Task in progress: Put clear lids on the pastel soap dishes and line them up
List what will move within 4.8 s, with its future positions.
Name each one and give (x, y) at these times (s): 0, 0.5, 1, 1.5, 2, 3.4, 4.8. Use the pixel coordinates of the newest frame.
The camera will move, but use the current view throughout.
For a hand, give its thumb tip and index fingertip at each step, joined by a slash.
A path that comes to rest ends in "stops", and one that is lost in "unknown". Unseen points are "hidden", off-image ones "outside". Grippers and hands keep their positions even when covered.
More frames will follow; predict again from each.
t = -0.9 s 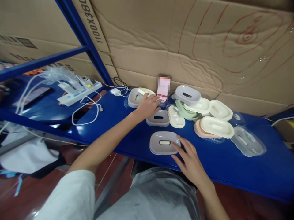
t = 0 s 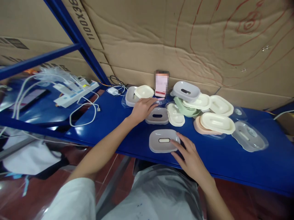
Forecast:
gray soap dish with cream base: (164, 141) (166, 141) (164, 139) (163, 139) (163, 141) (266, 165) (263, 158)
clear lid with sticker: (156, 103) (166, 137) (164, 136) (162, 136) (162, 138) (268, 163) (265, 155)
gray slotted soap dish: (157, 116) (157, 116) (157, 116) (157, 116) (157, 116) (154, 122) (162, 134)
cream soap dish tray: (175, 115) (175, 115) (175, 115) (175, 115) (175, 115) (175, 115) (164, 145)
left hand: (158, 105)/(159, 100) (167, 152)/(172, 147) (162, 151)/(164, 136) (160, 150)/(162, 137) (160, 152)/(161, 138) (157, 137)/(157, 128) (160, 149)/(164, 143)
right hand: (174, 153)/(170, 141) (176, 153)/(179, 139) (175, 151)/(172, 137) (179, 152)/(169, 142) (175, 154)/(168, 144) (258, 175)/(282, 168) (175, 151)/(173, 136)

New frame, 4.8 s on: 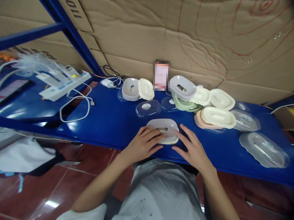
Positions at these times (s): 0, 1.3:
clear lid with sticker: (148, 109) (164, 128)
left hand: (161, 144)/(165, 138) (153, 138)/(158, 130)
right hand: (176, 146)/(175, 131) (176, 145)/(182, 128)

